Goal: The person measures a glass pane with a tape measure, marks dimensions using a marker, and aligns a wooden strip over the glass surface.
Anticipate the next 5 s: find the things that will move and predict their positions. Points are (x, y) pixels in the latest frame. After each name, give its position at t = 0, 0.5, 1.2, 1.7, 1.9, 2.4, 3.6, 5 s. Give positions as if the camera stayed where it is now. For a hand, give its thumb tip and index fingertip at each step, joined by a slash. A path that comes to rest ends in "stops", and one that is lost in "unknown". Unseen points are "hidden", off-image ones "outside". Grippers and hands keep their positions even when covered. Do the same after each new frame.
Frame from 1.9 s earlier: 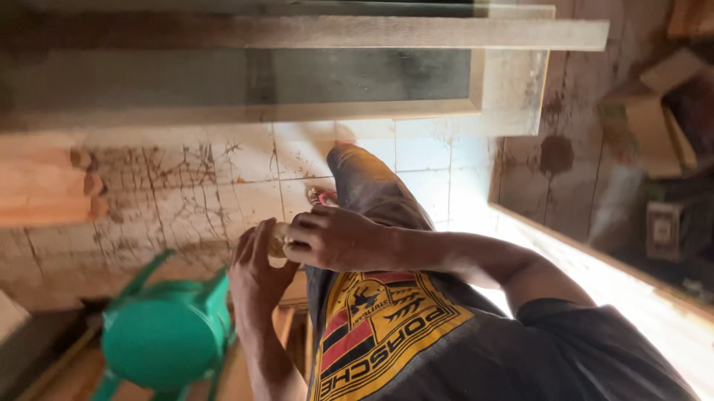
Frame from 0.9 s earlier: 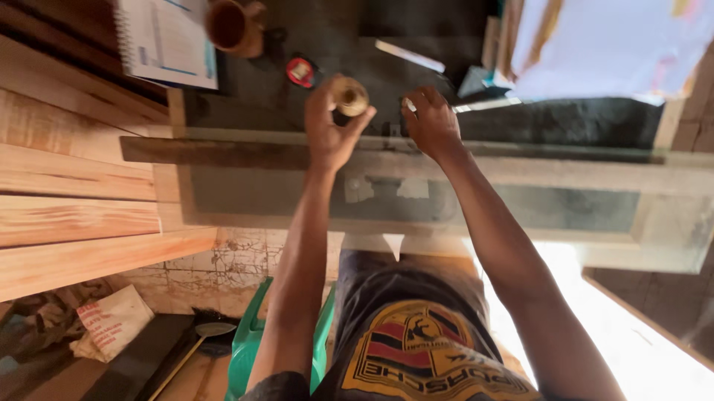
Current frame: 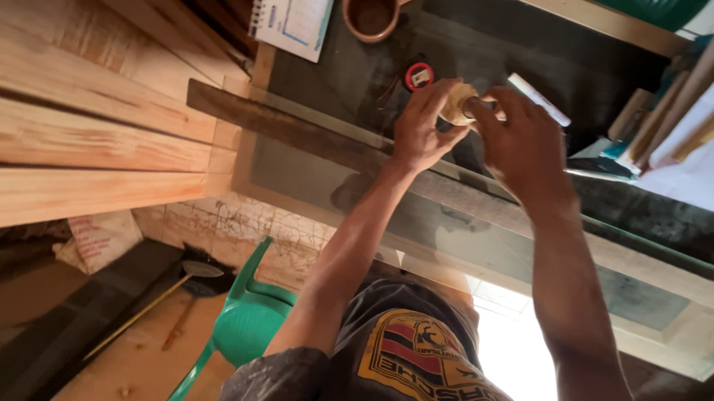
small plastic bottle: (457, 105) (460, 105) (460, 102) (460, 102) (460, 102) (460, 102) (471, 115) (453, 100)
thin dark applicator stick: hidden (499, 112) (400, 144) (301, 112) (279, 108) (300, 114) hidden (465, 168)
left hand: (470, 127)/(458, 78) (473, 123)/(457, 77) (347, 155)/(314, 135) (368, 165)/(337, 137) (373, 163)/(338, 137) (373, 163)/(339, 138) (356, 153)/(325, 132) (356, 153)/(323, 130)
right hand: (480, 123)/(470, 109) (526, 119)/(533, 112) (434, 145)/(432, 138) (328, 125)/(316, 113) (306, 124)/(293, 111) (329, 127)/(316, 113) (495, 140)/(495, 131) (497, 177)/(493, 173)

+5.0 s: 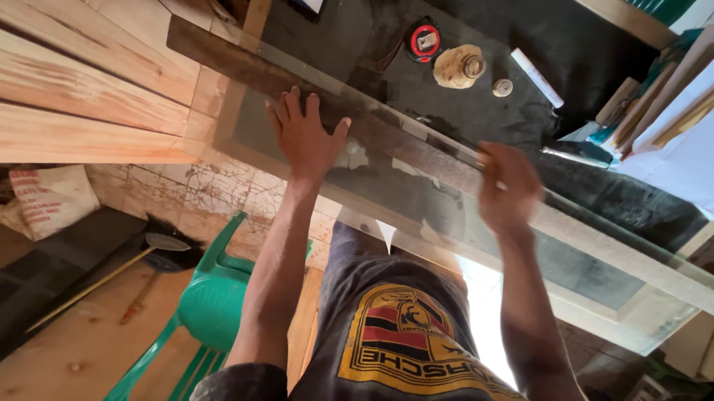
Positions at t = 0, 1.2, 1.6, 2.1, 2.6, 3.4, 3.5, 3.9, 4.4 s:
small plastic bottle: (459, 67) (459, 67) (459, 67) (460, 70) (469, 98) (457, 70) stops
thin dark applicator stick: (457, 143) (547, 210) (558, 155) hidden hidden (485, 78) (507, 98) (526, 202) (499, 191)
left hand: (346, 122)/(313, 95) (350, 124)/(303, 90) (346, 122)/(300, 90) (356, 124)/(310, 91) (357, 125)/(312, 94) (349, 125)/(305, 93) (348, 123)/(303, 91) (367, 143)/(341, 116) (401, 162)/(379, 141)
right hand: (488, 153)/(485, 149) (581, 226)/(570, 222) (582, 159)/(576, 153) (482, 82)/(479, 76) (493, 143)/(490, 132) (506, 93)/(509, 88) (542, 127)/(544, 123) (556, 227)/(551, 219) (525, 212)/(516, 206)

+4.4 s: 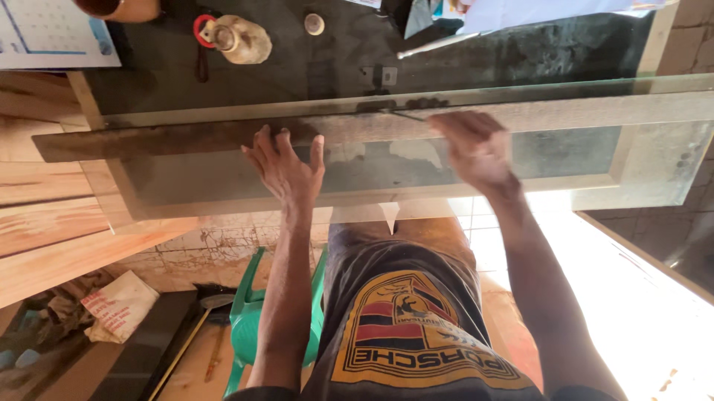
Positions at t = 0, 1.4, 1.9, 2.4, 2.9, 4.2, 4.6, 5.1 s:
small plastic bottle: (241, 40) (241, 40) (273, 44) (320, 50) (267, 40) (249, 40) stops
thin dark applicator stick: (408, 116) hidden hidden hidden hidden (572, 109) (655, 107) outside
left hand: (317, 140)/(286, 133) (341, 130)/(308, 122) (360, 132)/(327, 122) (363, 133)/(331, 124) (359, 132)/(327, 124) (307, 147)/(256, 136) (292, 151)/(239, 131) (289, 149)/(234, 134)
right hand: (446, 121)/(433, 120) (329, 47)/(324, 45) (315, 51)/(296, 39) (375, 77)/(365, 66) (295, 42)/(290, 33) (612, 120)/(608, 115) (706, 112)/(698, 110) outside

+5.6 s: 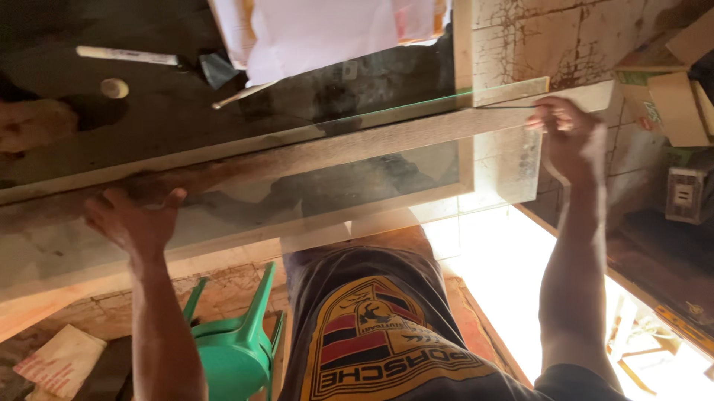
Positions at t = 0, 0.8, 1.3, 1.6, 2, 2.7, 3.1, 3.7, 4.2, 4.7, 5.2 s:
thin dark applicator stick: (504, 107) (127, 179) outside outside outside hidden hidden hidden hidden hidden hidden
left hand: (181, 192)/(105, 183) (225, 184)/(174, 171) (269, 183)/(232, 155) (272, 180)/(240, 153) (247, 184)/(207, 160) (232, 190)/(190, 166) (226, 186)/(180, 163) (220, 182)/(174, 160) (220, 179)/(172, 158) stops
right hand: (542, 107)/(535, 103) (148, 183)/(142, 174) outside outside outside outside outside outside outside outside outside

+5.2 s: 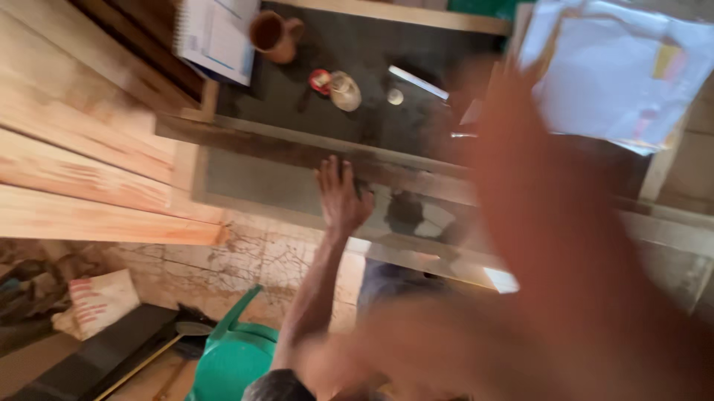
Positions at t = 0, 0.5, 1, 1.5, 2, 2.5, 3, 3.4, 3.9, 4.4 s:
small plastic bottle: (344, 90) (344, 90) (347, 90) (350, 57) stops
metal glass cutter: (484, 132) (484, 132) (484, 132) (484, 132) (484, 132) (484, 132) (472, 139) (433, 133) (354, 125) (231, 117)
long wooden strip: (413, 179) (413, 179) (413, 179) (413, 179) (386, 190) (396, 191) (392, 180) stops
left hand: (369, 193)/(347, 162) (361, 192)/(351, 168) (282, 172)/(264, 159) (280, 172)/(247, 157) (281, 173)/(239, 155) (270, 173)/(229, 154) (267, 170)/(227, 153) (271, 166)/(231, 150) (310, 162)/(244, 141) (332, 164)/(266, 147)
right hand: (331, 345)/(297, 250) (423, 148)/(431, 131) (361, 130)/(385, 91) (379, 107)/(402, 73) (375, 203)/(380, 176) (415, 159)/(409, 154) (488, 153)/(490, 147) (474, 139)/(468, 142) (395, 122)/(381, 128) (246, 126)/(246, 121)

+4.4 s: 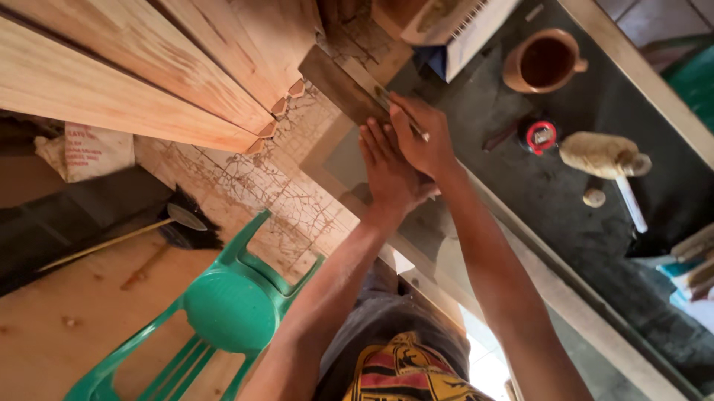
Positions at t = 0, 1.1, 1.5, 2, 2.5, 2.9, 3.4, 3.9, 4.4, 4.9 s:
metal glass cutter: (406, 115) (373, 93) (364, 89) (433, 153) (509, 229) (511, 223) (508, 221) (557, 277) (613, 332) (617, 333)
left hand: (443, 185)/(386, 124) (448, 199)/(392, 135) (446, 201)/(391, 137) (440, 191)/(388, 127) (428, 176)/(371, 109) (428, 168)/(371, 106) (532, 271)/(483, 217) (514, 261)/(471, 210) (504, 253)/(455, 199) (535, 296)/(522, 256)
right hand: (394, 108)/(392, 95) (361, 86)/(354, 74) (353, 91)/(347, 79) (418, 147)/(409, 135) (492, 209)/(475, 190) (490, 200)/(473, 183) (481, 192)/(468, 178) (515, 241)/(504, 223) (569, 300)/(553, 282) (572, 295)/(551, 272)

